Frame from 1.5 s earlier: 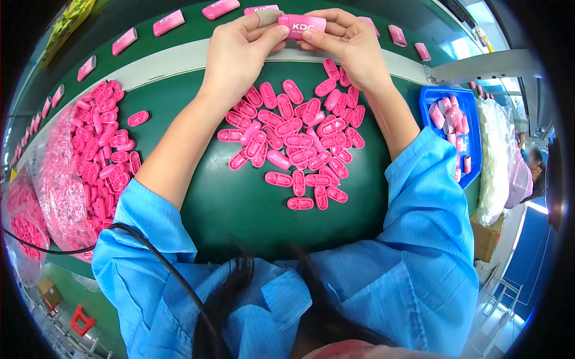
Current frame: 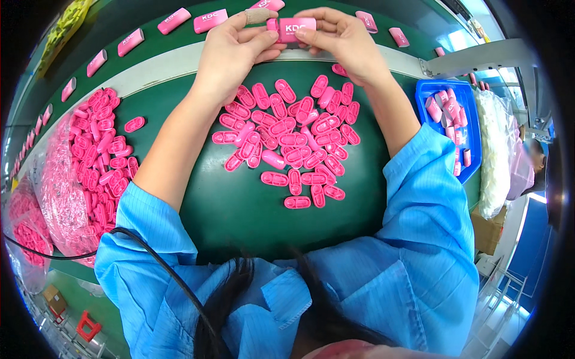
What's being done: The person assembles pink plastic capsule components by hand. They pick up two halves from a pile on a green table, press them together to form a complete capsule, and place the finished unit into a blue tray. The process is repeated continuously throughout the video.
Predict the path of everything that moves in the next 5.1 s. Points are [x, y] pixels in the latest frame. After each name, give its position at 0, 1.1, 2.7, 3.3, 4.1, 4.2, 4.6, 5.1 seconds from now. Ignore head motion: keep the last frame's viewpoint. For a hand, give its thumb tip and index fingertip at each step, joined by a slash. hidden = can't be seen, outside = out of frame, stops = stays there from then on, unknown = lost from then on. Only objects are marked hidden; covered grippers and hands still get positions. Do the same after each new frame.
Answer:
pink KDC casing: [297, 30] [295, 31] [192, 21] stops
pink KDC casing: [367, 22] [367, 22] [296, 25] [291, 24] [276, 18] [266, 12] [262, 4] [262, 4]
pink KDC casing: [398, 37] [398, 37] [398, 37] hidden hidden hidden [317, 15] [301, 16]
pink oval end cap: hidden hidden hidden hidden hidden hidden [263, 78] [291, 65]
left hand: [275, 33]/[271, 17] [281, 46]/[283, 22] [269, 33]/[274, 25] [283, 35]/[271, 19] [259, 32]/[253, 7] [249, 23]/[243, 2] [265, 85]/[253, 77] [290, 62]/[288, 48]
right hand: [299, 30]/[296, 20] [300, 35]/[296, 22] [300, 32]/[297, 19] [297, 32]/[297, 20] [281, 23]/[282, 13] [274, 14]/[277, 8] [323, 5]/[324, 0] [308, 17]/[308, 1]

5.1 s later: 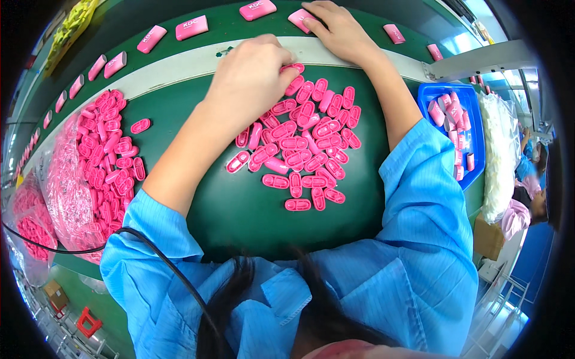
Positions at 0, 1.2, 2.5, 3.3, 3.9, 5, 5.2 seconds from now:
pink KDC casing: [302, 20] [290, 33] [217, 21] stops
pink KDC casing: [394, 33] [394, 33] [352, 22] [294, 36] [291, 38] [299, 10] [299, 10]
pink KDC casing: [435, 52] [435, 52] [435, 52] [435, 52] [435, 52] [362, 23] [297, 38]
pink oval end cap: [293, 69] [273, 32] hidden hidden hidden hidden hidden
pink oval end cap: hidden [299, 84] [307, 93] [274, 31] [274, 36] hidden hidden
pink oval end cap: hidden hidden hidden hidden hidden [288, 44] [277, 36]
left hand: [292, 66]/[290, 52] [276, 38]/[269, 25] [291, 89]/[312, 85] [275, 42]/[272, 24] [272, 51]/[273, 32] [291, 53]/[294, 32] [281, 42]/[281, 24]
right hand: [309, 21]/[309, 4] [300, 34]/[293, 25] [355, 15]/[359, 6] [300, 35]/[296, 27] [296, 40]/[296, 26] [358, 18]/[361, 13] [311, 32]/[304, 20]

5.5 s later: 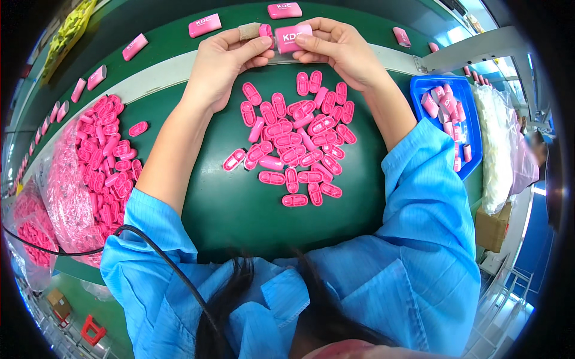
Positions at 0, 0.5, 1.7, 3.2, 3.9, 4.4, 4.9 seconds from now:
pink KDC casing: [294, 38] [288, 37] [241, 16] stops
pink KDC casing: [402, 37] [402, 37] [382, 25] [299, 39] [301, 38] [320, 14] [278, 11]
pink oval end cap: [252, 93] [252, 93] hidden [278, 33] [283, 38] hidden hidden
pink oval end cap: hidden hidden hidden [249, 99] [253, 103] [256, 105] [274, 54]
left hand: [266, 39]/[267, 29] [276, 40]/[268, 27] [258, 65]/[266, 53] [281, 40]/[277, 29] [280, 61]/[273, 29] [244, 107]/[264, 95] [278, 60]/[275, 34]
right hand: [299, 40]/[294, 33] [298, 40]/[296, 27] [374, 27]/[385, 17] [298, 43]/[294, 32] [297, 48]/[300, 28] [305, 29]/[306, 13] [248, 148]/[238, 138]

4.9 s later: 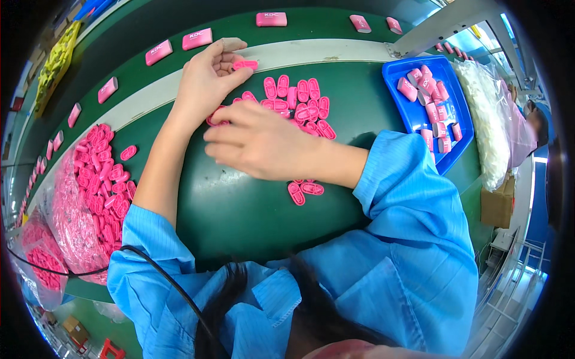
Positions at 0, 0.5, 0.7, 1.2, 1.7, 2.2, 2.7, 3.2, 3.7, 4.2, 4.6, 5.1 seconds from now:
pink KDC casing: [414, 77] [414, 77] [412, 76] [270, 33] [239, 45] [229, 53] [252, 21] [238, 24] stops
pink KDC casing: [360, 23] [360, 23] [360, 23] [360, 23] [360, 23] [360, 23] [324, 20] [306, 19] [253, 33] [245, 47] [241, 46] [231, 53]
pink oval end cap: [244, 66] [230, 51] [238, 47] [228, 48] [228, 47] [230, 50] hidden hidden hidden hidden hidden hidden
pink oval end cap: hidden hidden hidden hidden hidden hidden hidden [238, 53] [235, 47] [226, 41] [231, 45] [225, 51]
left hand: [247, 71]/[242, 46] [230, 54]/[233, 46] [238, 51]/[239, 41] [228, 49]/[233, 40] [230, 55]/[228, 42] [236, 66]/[231, 40] [242, 137]/[252, 120] [240, 54]/[242, 43] [223, 45]/[230, 41] [226, 45]/[227, 36] [232, 49]/[228, 38] [237, 71]/[222, 47]
right hand: [228, 159]/[217, 150] [294, 49]/[289, 40] [403, 79]/[405, 66] [274, 41]/[276, 28] [247, 49]/[244, 43] [247, 52]/[247, 40] [265, 19]/[273, 10] [304, 17]/[311, 6] [263, 26]/[250, 29] [254, 47]/[250, 40] [255, 45]/[250, 36] [246, 54]/[246, 34]

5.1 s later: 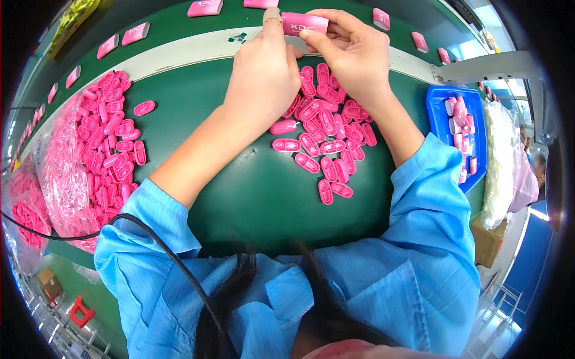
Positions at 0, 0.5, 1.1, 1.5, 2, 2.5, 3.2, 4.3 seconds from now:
pink KDC casing: [305, 25] [313, 4] stops
pink KDC casing: [381, 18] [359, 17] [333, 19] [323, 25] [316, 26] [316, 27] [305, 11] [306, 17]
pink oval end cap: [277, 72] [277, 68] [277, 34] [290, 20] [295, 22] [295, 24] [306, 55] hidden
left hand: [293, 47]/[281, 17] [279, 70]/[263, 58] [281, 40]/[282, 24] [295, 28]/[289, 11] [299, 32]/[287, 12] [299, 34]/[288, 16] [290, 56]/[285, 40] [284, 23]/[284, 20]
right hand: [306, 33]/[310, 13] outside [332, 26]/[327, 13] [321, 31]/[318, 19] [322, 31]/[317, 18] [322, 35]/[318, 19] [311, 12]/[310, 6] [312, 19]/[300, 18]

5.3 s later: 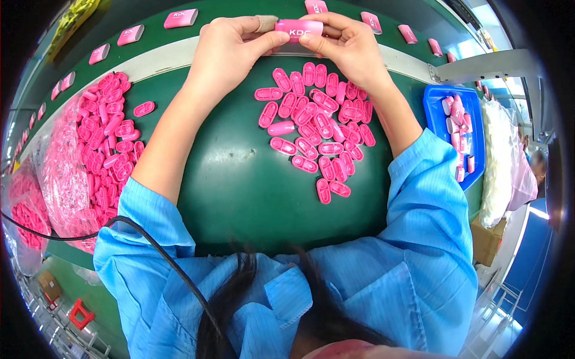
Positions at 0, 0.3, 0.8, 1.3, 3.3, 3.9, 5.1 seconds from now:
pink KDC casing: [300, 31] [296, 29] [262, 10] [242, 16] stops
pink KDC casing: [315, 5] [315, 5] [297, 7] [304, 23] [237, 10] stops
pink KDC casing: [371, 22] [371, 22] [371, 22] hidden [292, 32] [292, 33] [258, 8]
pink KDC casing: [407, 33] [407, 33] [407, 33] [407, 33] [407, 33] [407, 33] [317, 15]
pink oval end cap: [269, 93] [269, 93] [269, 93] [270, 91] [268, 31] [270, 31] hidden
pink oval end cap: hidden hidden hidden hidden [313, 73] [313, 73] [289, 43]
left hand: [282, 35]/[273, 24] [280, 44]/[278, 25] [252, 2]/[244, 2] [270, 85]/[276, 68] [269, 35]/[268, 23] [270, 40]/[265, 25] [302, 46]/[299, 29]
right hand: [304, 36]/[301, 22] [299, 35]/[300, 19] [291, 1]/outside [305, 22]/[301, 19] [297, 36]/[292, 27] [298, 39]/[295, 24] [314, 15]/[320, 7]

